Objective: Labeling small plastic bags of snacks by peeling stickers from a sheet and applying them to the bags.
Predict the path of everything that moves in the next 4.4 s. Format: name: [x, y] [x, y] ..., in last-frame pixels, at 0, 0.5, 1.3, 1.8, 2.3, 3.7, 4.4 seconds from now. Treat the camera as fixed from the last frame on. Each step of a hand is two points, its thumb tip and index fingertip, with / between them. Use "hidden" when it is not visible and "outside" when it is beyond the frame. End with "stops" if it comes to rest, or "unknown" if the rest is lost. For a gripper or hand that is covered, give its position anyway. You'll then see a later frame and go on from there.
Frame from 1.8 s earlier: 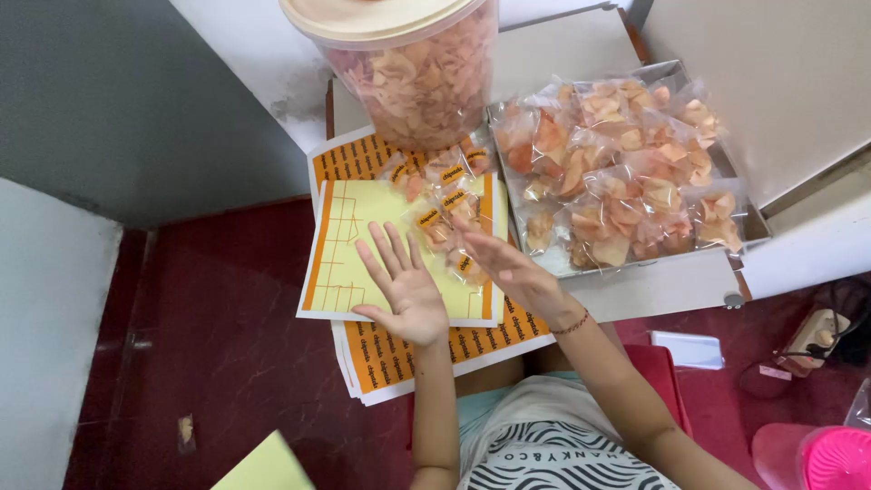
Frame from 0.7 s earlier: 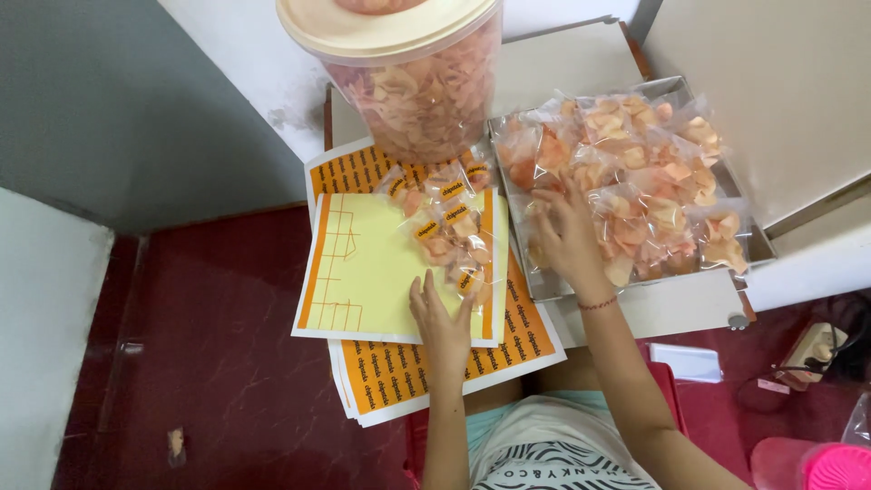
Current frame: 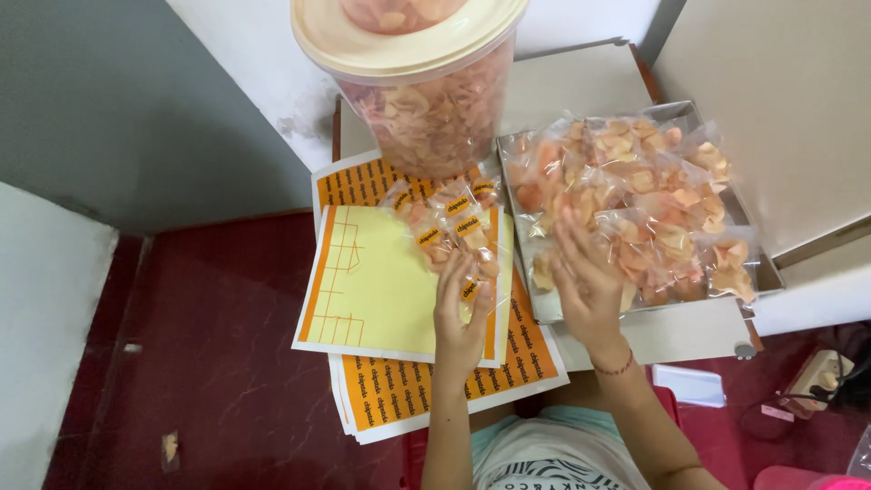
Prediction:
small clear bag of chips: [574, 215] [497, 272] [419, 345] [413, 339] [417, 341] stops
small chip bag with orange label: [472, 289] [472, 289] [472, 289] [453, 283] [461, 257] [473, 274] [473, 274]
left hand: [486, 282]/[470, 254] [500, 288]/[513, 267] [402, 333]/[426, 322] stops
right hand: [551, 257]/[553, 224] [539, 303]/[523, 279] [478, 350]/[465, 346] [451, 308]/[445, 291] [443, 320]/[448, 291] [454, 308]/[467, 313] [453, 311]/[462, 306]

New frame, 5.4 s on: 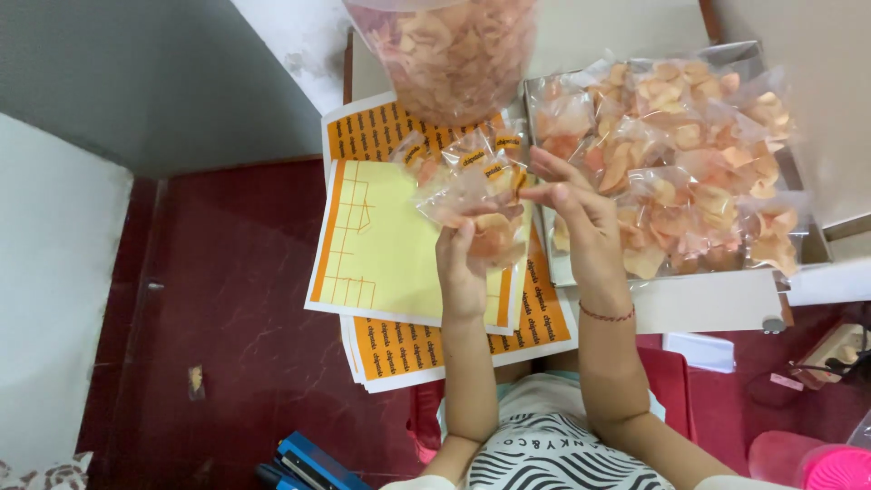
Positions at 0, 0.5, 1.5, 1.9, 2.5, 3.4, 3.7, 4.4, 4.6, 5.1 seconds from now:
small clear bag of chips: [487, 234] [516, 247] [549, 256] [544, 256] [539, 257] [533, 261] [527, 264] [477, 197] [467, 196] [467, 196]
orange chipsido sticker: [521, 188] [594, 219] [562, 237] [556, 236] [550, 238] [537, 240] [532, 243] hidden hidden hidden
small chip bag with orange label: [489, 230] [489, 230] [489, 230] [489, 230] [489, 230] [489, 230] [489, 230] [489, 230] [489, 230] [505, 239]
left hand: [463, 220]/[484, 207] [518, 228]/[541, 219] [577, 256]/[579, 217] [574, 248]/[578, 210] [537, 242]/[556, 219] [526, 238]/[532, 228] [522, 236]/[530, 231] [436, 227]/[443, 212] [442, 229]/[448, 214] [517, 224]/[530, 229]
right hand: [552, 187]/[520, 193] [607, 217]/[610, 221] [575, 232]/[576, 234] [566, 229]/[568, 230] [565, 229]/[557, 233] [541, 242]/[556, 236] [540, 243]/[538, 239] [492, 180]/[504, 147] [551, 182]/[551, 158] [590, 213]/[589, 198]

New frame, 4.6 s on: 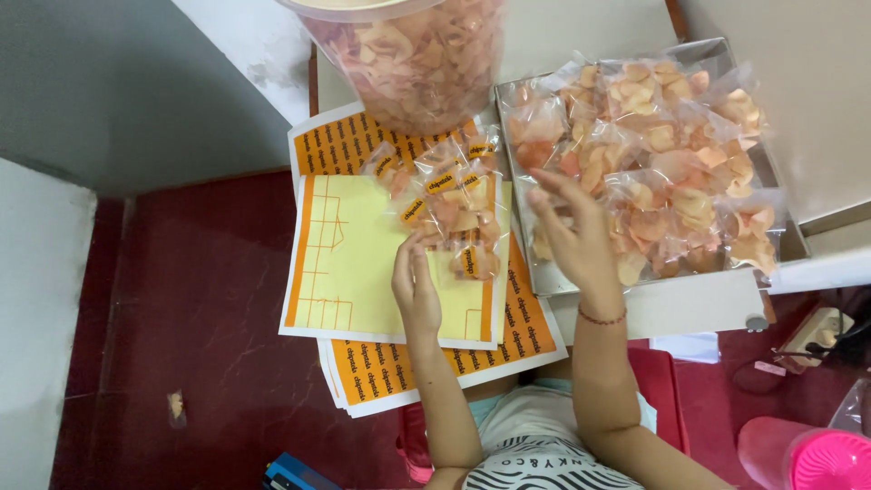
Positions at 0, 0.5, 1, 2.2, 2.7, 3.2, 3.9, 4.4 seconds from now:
small clear bag of chips: [552, 186] [552, 186] [552, 186] [555, 198] [523, 236] [511, 278] [443, 271] [379, 254]
small chip bag with orange label: [472, 261] [480, 260] [459, 260] [431, 252] stops
left hand: [417, 248]/[424, 231] [494, 244]/[509, 244] [459, 243]/[467, 235] [476, 251]/[493, 241] [495, 263]/[489, 234] [494, 287]/[501, 260] [465, 286]/[441, 258] [385, 257]/[367, 244]
right hand: [528, 197]/[527, 172] [570, 226]/[568, 211] [470, 248]/[471, 240] [572, 210]/[558, 200] [575, 228]/[565, 219] [540, 255]/[541, 229] [500, 266]/[485, 243] [439, 295]/[436, 270]

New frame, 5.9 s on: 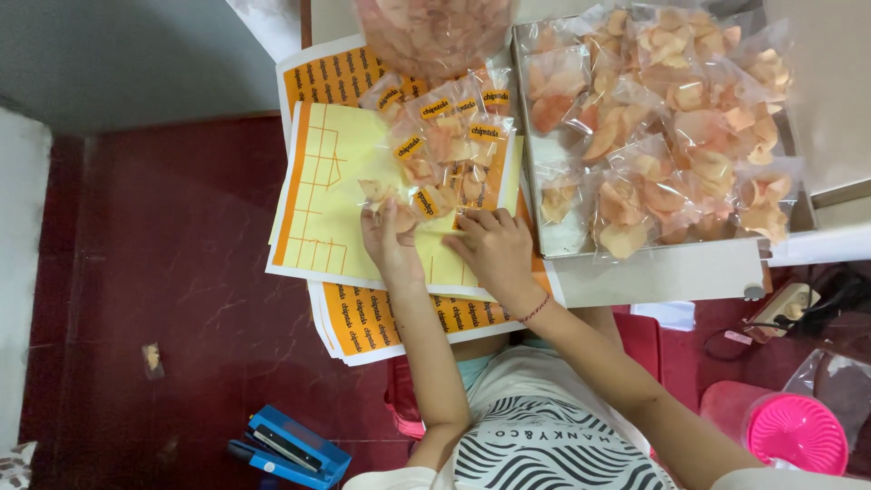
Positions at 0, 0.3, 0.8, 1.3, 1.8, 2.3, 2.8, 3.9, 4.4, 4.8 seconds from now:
orange chipsido sticker: hidden hidden hidden hidden hidden hidden hidden [476, 223] [502, 207] [538, 218]
left hand: [391, 199]/[377, 193] [389, 198]/[375, 193] [390, 199]/[378, 199] [393, 201]/[380, 200] [393, 197]/[378, 198] [391, 197]/[378, 195] [392, 198]/[376, 197] [391, 195]/[375, 194] [397, 201]/[374, 200] [411, 200]/[383, 192]
right hand: [445, 237]/[459, 223] [456, 235]/[454, 229] [460, 233]/[460, 232] [452, 233]/[459, 230] [456, 230]/[461, 230] [457, 232]/[462, 229] [464, 234]/[462, 229] [464, 227]/[472, 229] [515, 207]/[515, 213] [543, 211]/[555, 224]

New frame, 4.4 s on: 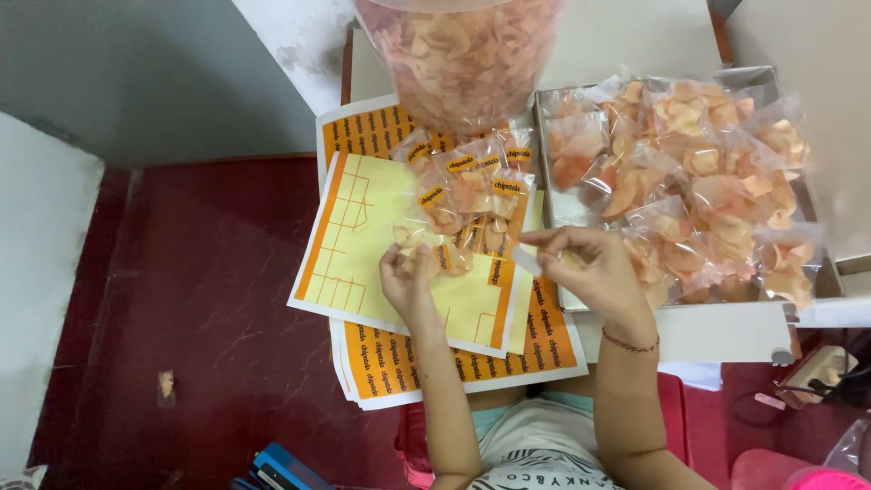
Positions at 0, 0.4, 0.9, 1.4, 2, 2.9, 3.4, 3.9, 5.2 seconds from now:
small clear bag of chips: [416, 248] [426, 251] [489, 247] [506, 254] [518, 249] [519, 268] [526, 267] [536, 259] [543, 269]
orange chipsido sticker: [525, 259] [562, 271] [579, 254] [567, 269] [611, 222] [545, 250] [548, 242] [582, 215] [547, 275]
left hand: [423, 247]/[400, 244] [438, 248]/[411, 238] [476, 262]/[490, 226] [449, 253]/[517, 274] [501, 254]/[532, 263] [487, 245]/[502, 249] [476, 245]/[501, 248] [536, 248]/[533, 242] [517, 266]/[527, 234]
right hand: [538, 260]/[537, 265] [565, 265]/[577, 278] [585, 254]/[582, 259] [574, 277]/[580, 263] [616, 239]/[617, 230] [545, 257]/[546, 255] [551, 248]/[553, 245] [591, 229]/[583, 217] [563, 274]/[574, 230]

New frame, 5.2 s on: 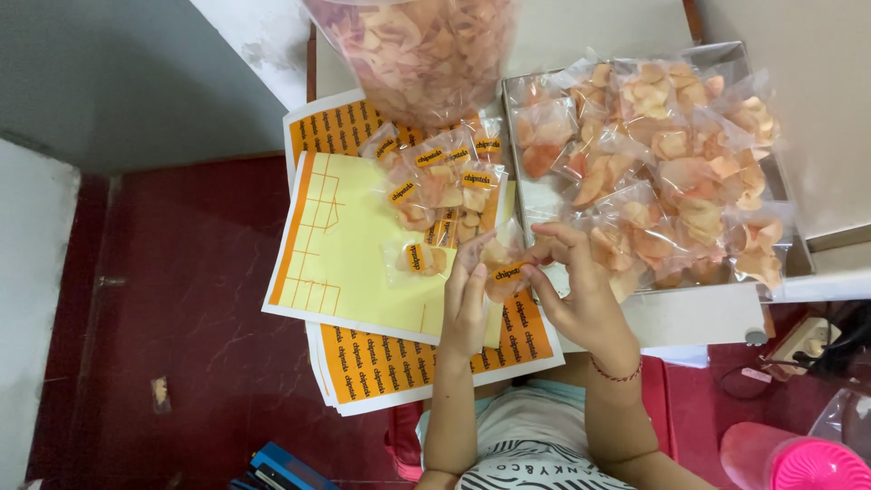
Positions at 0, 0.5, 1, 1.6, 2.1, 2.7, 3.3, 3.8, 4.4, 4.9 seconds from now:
small clear bag of chips: [504, 268] [506, 271] [508, 267] [505, 270] [503, 285] [481, 277] [430, 212] stops
orange chipsido sticker: [509, 274] [509, 275] [512, 273] [509, 281] [507, 288] [485, 269] [433, 211] stops
left hand: [480, 266]/[490, 231] [481, 267]/[493, 233] [515, 277]/[497, 231] [504, 289]/[509, 264] [491, 288]/[519, 260] [447, 273]/[433, 231] [417, 258]/[417, 223] [506, 270]/[532, 233] [458, 264]/[490, 241] [447, 262]/[477, 239]
right hand: [526, 271]/[533, 227] [529, 267]/[535, 227] [527, 267]/[538, 223] [518, 281]/[536, 221] [523, 279]/[522, 270] [507, 255]/[493, 249] [518, 234]/[509, 197] [505, 252]/[494, 194] [549, 255]/[543, 220] [552, 218]/[547, 215]

